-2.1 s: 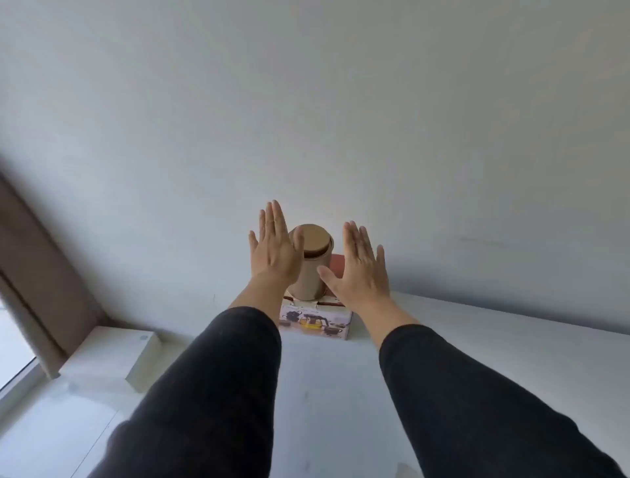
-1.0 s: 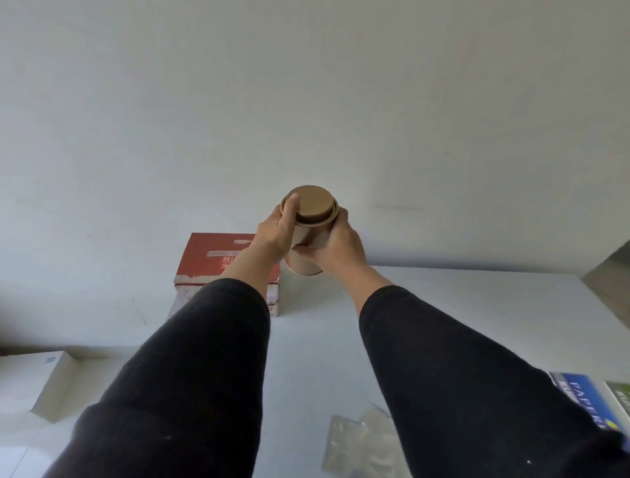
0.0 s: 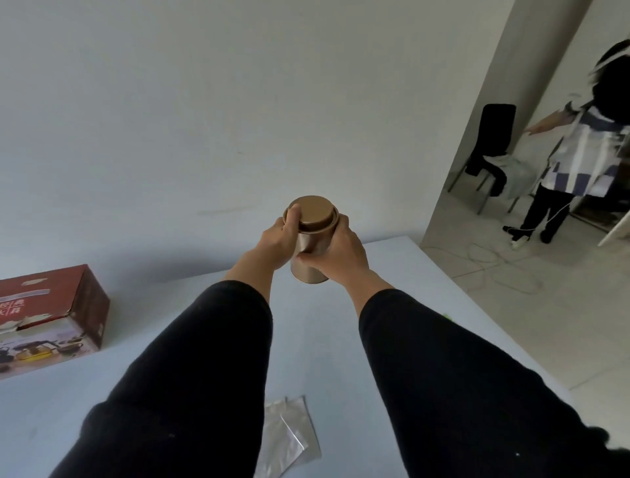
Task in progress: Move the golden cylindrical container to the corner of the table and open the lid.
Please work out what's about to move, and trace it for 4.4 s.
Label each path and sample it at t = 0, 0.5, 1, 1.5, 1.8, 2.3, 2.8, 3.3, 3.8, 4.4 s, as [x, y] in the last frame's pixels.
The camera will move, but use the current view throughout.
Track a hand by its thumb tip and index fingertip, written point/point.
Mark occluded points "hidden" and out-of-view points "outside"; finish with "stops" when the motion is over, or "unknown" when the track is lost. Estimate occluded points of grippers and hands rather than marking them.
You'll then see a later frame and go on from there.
golden cylindrical container: [312, 248] [356, 248] [370, 243] [368, 240] [368, 241] [370, 239] stops
round golden lid: [313, 212] [353, 225] [366, 230] [364, 228] [364, 229] [362, 227] [363, 226] [370, 218] [384, 249] [375, 280]
left hand: [298, 203]/[294, 220] [342, 218]/[338, 235] [358, 222]/[354, 234] [353, 227]/[351, 222] [351, 231]/[347, 225] [380, 241]/[353, 227] [377, 242]/[352, 229] [364, 246]/[340, 225] [373, 245]/[375, 250] [362, 278]/[362, 275]
right hand: [295, 255]/[328, 221] [344, 254]/[363, 228] [361, 248]/[374, 230] [360, 245]/[374, 229] [370, 249]/[375, 229] [356, 228]/[366, 220] [359, 230]/[362, 219] [369, 223]/[371, 207] [379, 254]/[383, 236] [370, 287]/[382, 267]

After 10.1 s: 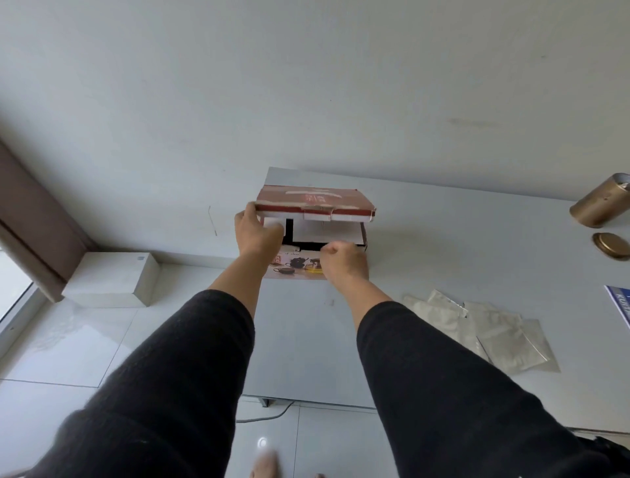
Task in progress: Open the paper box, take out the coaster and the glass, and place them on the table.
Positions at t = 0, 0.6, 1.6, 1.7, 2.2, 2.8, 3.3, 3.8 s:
left hand: [270, 228]/[265, 210] [274, 182]/[275, 151] [247, 179]/[253, 163] [250, 178]/[252, 174] [275, 223]/[269, 223] [291, 192]/[283, 188] [302, 190]/[300, 190] [315, 196]/[311, 195]
right hand: [328, 250]/[318, 257] [333, 185]/[341, 159] [320, 173]/[316, 158] [337, 164]/[333, 148] [394, 216]/[397, 192] [330, 231]/[339, 190] [327, 245]/[329, 197] [327, 245]/[335, 199]

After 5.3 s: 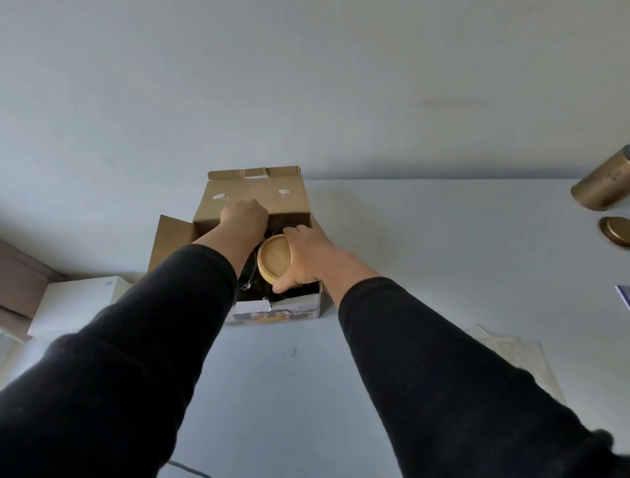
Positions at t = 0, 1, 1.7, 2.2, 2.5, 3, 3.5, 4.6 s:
round wooden coaster: [280, 259] [371, 202] [497, 206] [485, 196] [488, 197] [493, 195] [516, 225] [512, 234]
round wooden coaster: hidden [319, 163] [448, 201] [439, 195] [442, 194] [442, 193] [462, 224] [459, 233]
round wooden coaster: [278, 263] [369, 207] [501, 207] [489, 196] [492, 196] [497, 196] stops
round wooden coaster: hidden [317, 166] [451, 202] [441, 197] stops
left hand: [252, 229]/[251, 224] [301, 150]/[297, 160] [425, 200]/[435, 201] [424, 187]/[430, 190] [462, 207]/[440, 175] [460, 207]/[440, 173] [483, 239]/[452, 200] [483, 246]/[447, 209]
right hand: [274, 289]/[284, 234] [355, 229]/[370, 173] [489, 221]/[496, 188] [480, 211]/[482, 180] [483, 212]/[485, 181] [484, 211]/[483, 172] [501, 239]/[514, 202] [492, 247]/[511, 210]

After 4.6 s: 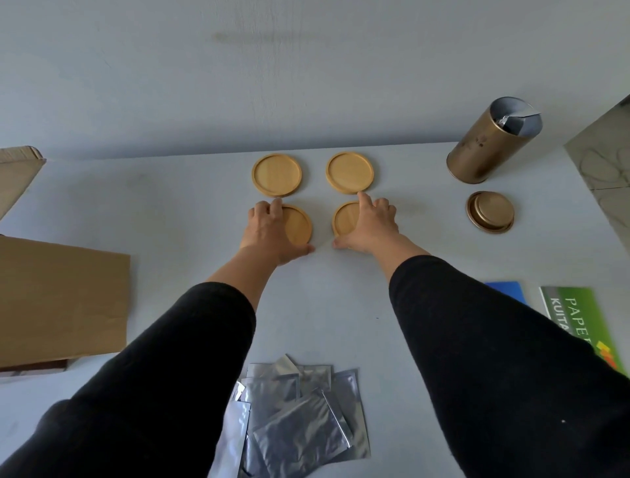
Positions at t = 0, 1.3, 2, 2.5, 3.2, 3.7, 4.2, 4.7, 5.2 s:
glass cup with black handle: outside outside outside outside outside [195, 192] [273, 162] [276, 166] [278, 169]
glass cup with black handle: outside outside outside outside outside [313, 171] [353, 161] [347, 163] [349, 164]
left hand: [314, 244]/[277, 195] outside outside outside outside [155, 165]/[154, 159] [245, 146]/[240, 154] [253, 152]/[247, 160] [262, 152]/[247, 160]
right hand: [331, 242]/[363, 190] outside outside outside outside [326, 181]/[323, 183] [362, 164]/[357, 174] [352, 163]/[349, 168] [352, 168]/[350, 167]

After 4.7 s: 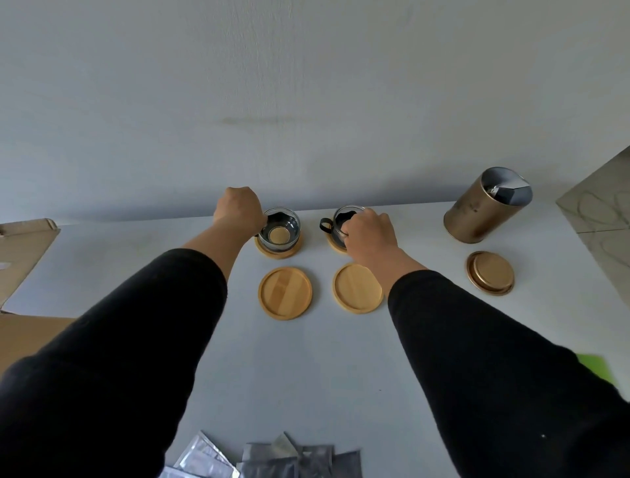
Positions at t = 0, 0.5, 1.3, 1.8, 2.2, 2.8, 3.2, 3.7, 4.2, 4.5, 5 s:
left hand: [256, 216]/[251, 223] [265, 215]/[251, 222] [246, 208]/[236, 217] [34, 265]/[42, 277] outside outside outside outside outside outside outside
right hand: [352, 228]/[349, 231] [352, 232]/[350, 230] [333, 230]/[336, 219] [163, 270]/[170, 252] outside outside outside outside outside outside outside

